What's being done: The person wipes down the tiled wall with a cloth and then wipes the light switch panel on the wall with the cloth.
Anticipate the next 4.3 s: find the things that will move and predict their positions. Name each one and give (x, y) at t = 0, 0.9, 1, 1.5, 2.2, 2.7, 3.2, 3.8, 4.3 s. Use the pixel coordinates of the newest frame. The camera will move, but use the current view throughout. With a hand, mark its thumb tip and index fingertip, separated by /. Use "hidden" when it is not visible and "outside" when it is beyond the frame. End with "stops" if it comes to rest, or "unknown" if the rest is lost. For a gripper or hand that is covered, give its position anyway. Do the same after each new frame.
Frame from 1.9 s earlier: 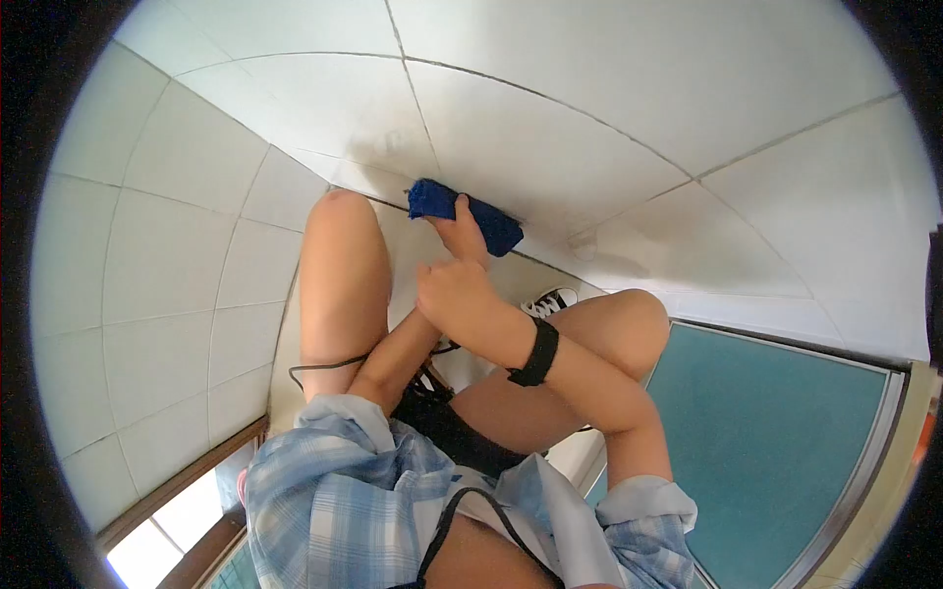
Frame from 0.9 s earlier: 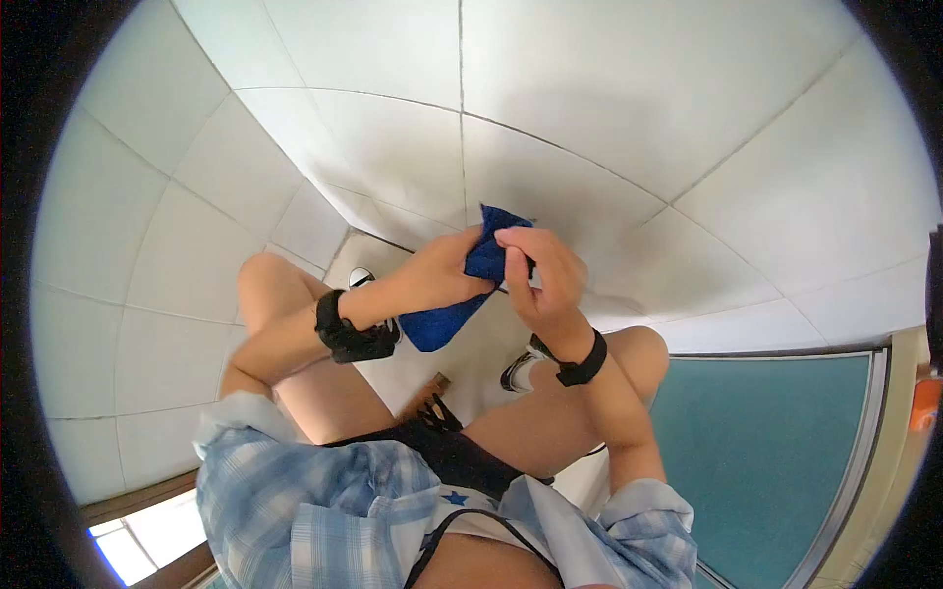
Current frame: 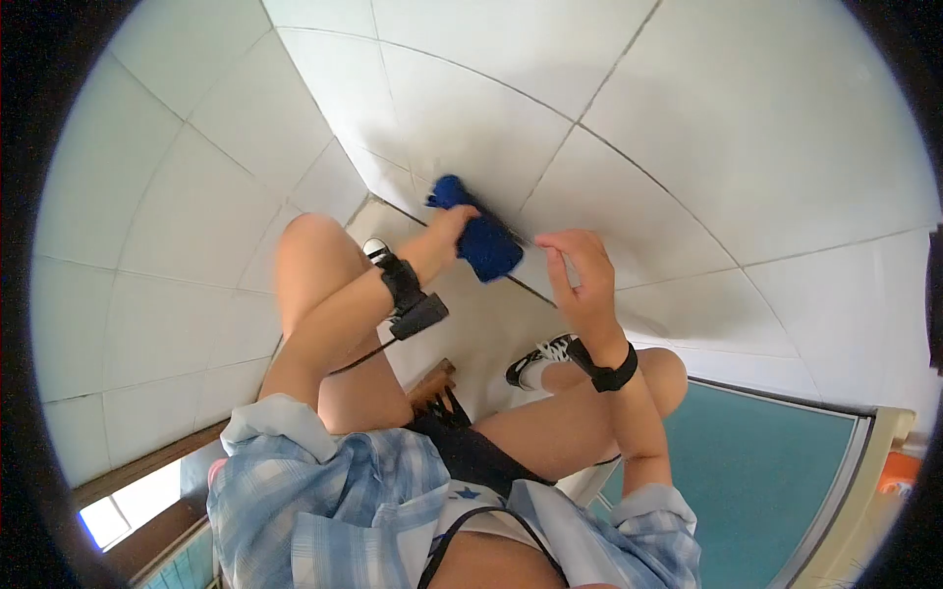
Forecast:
blue cloth: (480, 236) (585, 256) (581, 264) (600, 274) (604, 294) (561, 292) (554, 292) (557, 296) (555, 277)
left hand: (479, 207)/(481, 207) (575, 245)/(598, 225) (578, 251)/(602, 233) (593, 249)/(607, 239) (601, 270)/(597, 244) (585, 276)/(572, 240) (580, 300)/(565, 254) (566, 242)/(537, 238) (559, 202)/(545, 200)
right hand: (553, 247)/(547, 238) (649, 258)/(644, 247) (623, 258)/(619, 248) (625, 268)/(606, 252) (641, 296)/(626, 280) (600, 295)/(590, 306) (570, 303)/(580, 290) (605, 299)/(590, 301) (576, 306)/(562, 304)

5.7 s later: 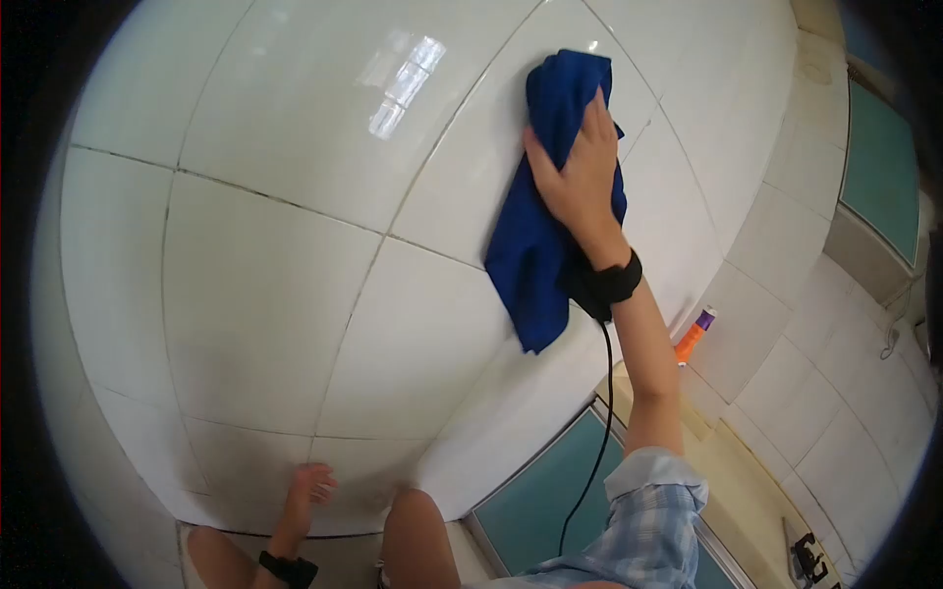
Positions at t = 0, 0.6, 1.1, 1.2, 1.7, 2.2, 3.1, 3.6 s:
blue cloth: (548, 199) (622, 179) (620, 182) (614, 185) (607, 197) (661, 214) (689, 186) (651, 96)
right hand: (524, 134)/(580, 90) (657, 104)/(676, 99) (667, 114)/(696, 117) (668, 114)/(695, 114) (669, 133)/(692, 136) (706, 154)/(716, 157) (728, 127)/(720, 127) (672, 14)/(662, 16)

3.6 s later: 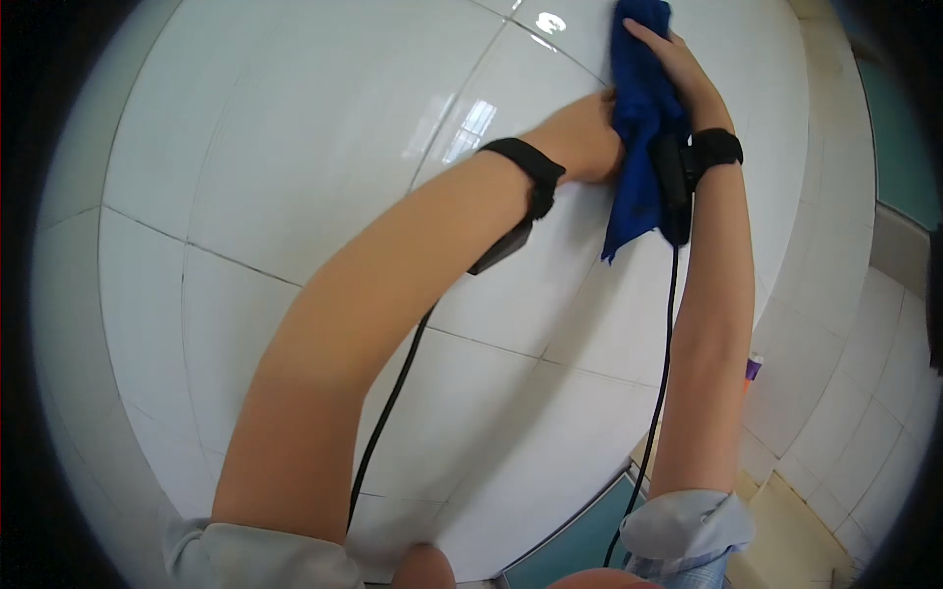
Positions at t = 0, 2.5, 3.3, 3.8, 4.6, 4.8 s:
blue cloth: (641, 125) hidden (540, 370) (465, 436) (528, 416) (530, 419)

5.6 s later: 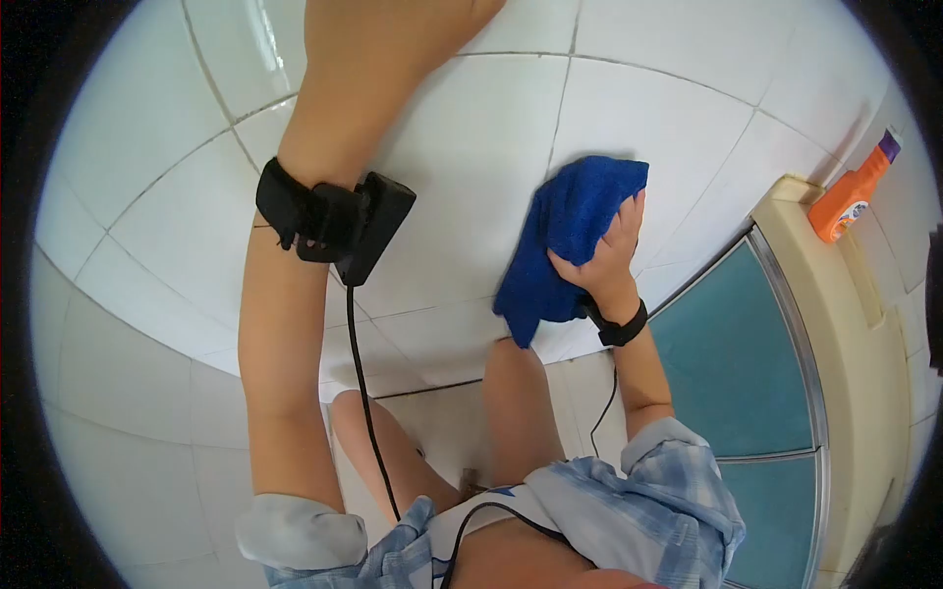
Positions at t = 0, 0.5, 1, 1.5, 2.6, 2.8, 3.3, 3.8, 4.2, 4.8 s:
blue cloth: (570, 236) (572, 240) (561, 259) (558, 259) (558, 251) (558, 250) (594, 206) (588, 276) (667, 102) outside
right hand: (544, 242)/(590, 193) (565, 220)/(634, 194) (562, 227)/(625, 199) (555, 229)/(617, 205) unknown

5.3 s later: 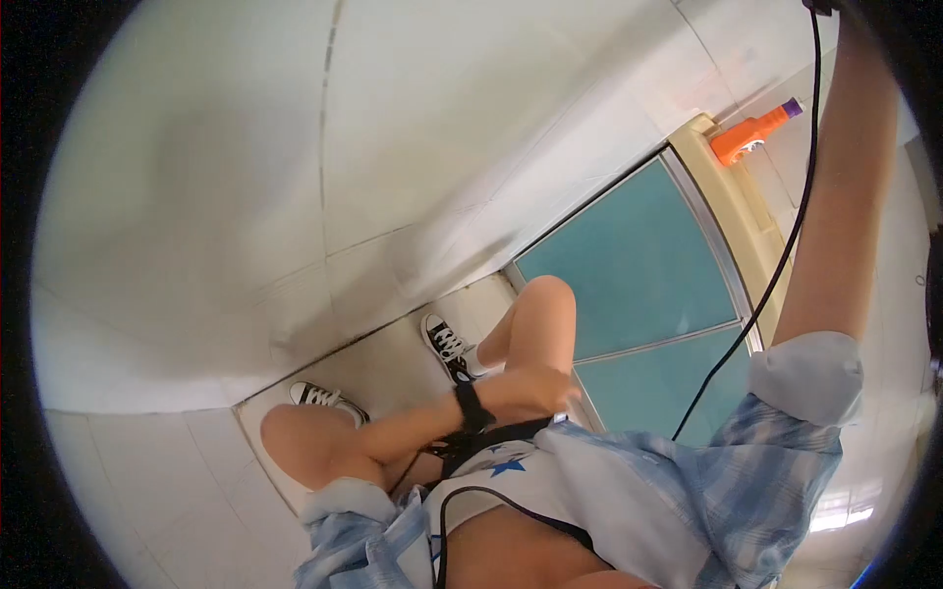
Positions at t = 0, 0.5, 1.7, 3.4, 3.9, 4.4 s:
blue cloth: hidden hidden (505, 212) (521, 208) (518, 224) (433, 281)

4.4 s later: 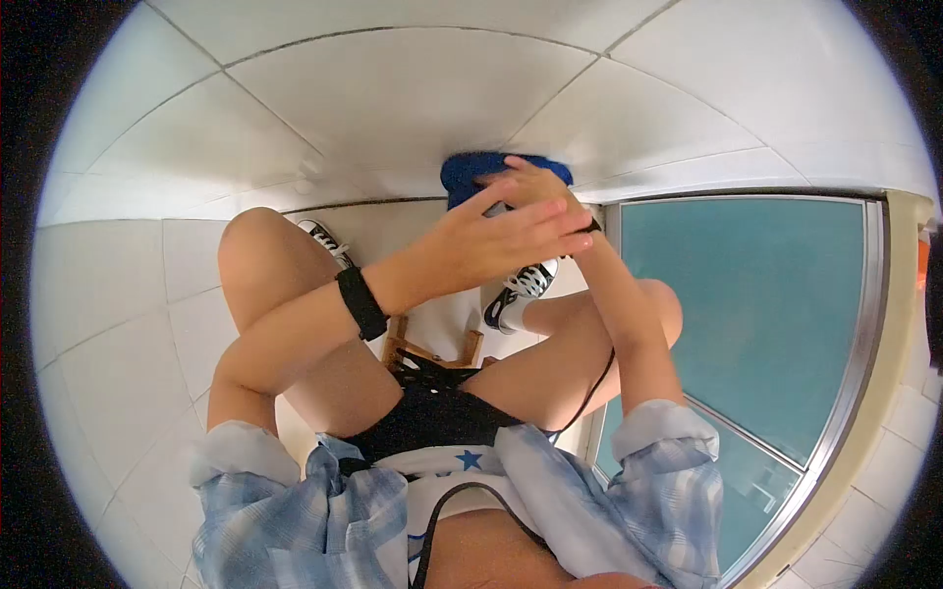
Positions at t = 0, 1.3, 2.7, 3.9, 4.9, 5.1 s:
blue cloth: (494, 171) (578, 170) (541, 166) (494, 213) (561, 179) (548, 185)
left hand: (527, 242)/(584, 234) (476, 198)/(524, 163) (453, 179)/(481, 118) (447, 186)/(482, 121) (451, 168)/(493, 118) (444, 166)/(484, 117)
right hand: (503, 192)/(489, 185) (600, 211)/(619, 186) (545, 175)/(558, 147) (496, 200)/(474, 189) (565, 152)/(573, 149) (525, 163)/(538, 154)

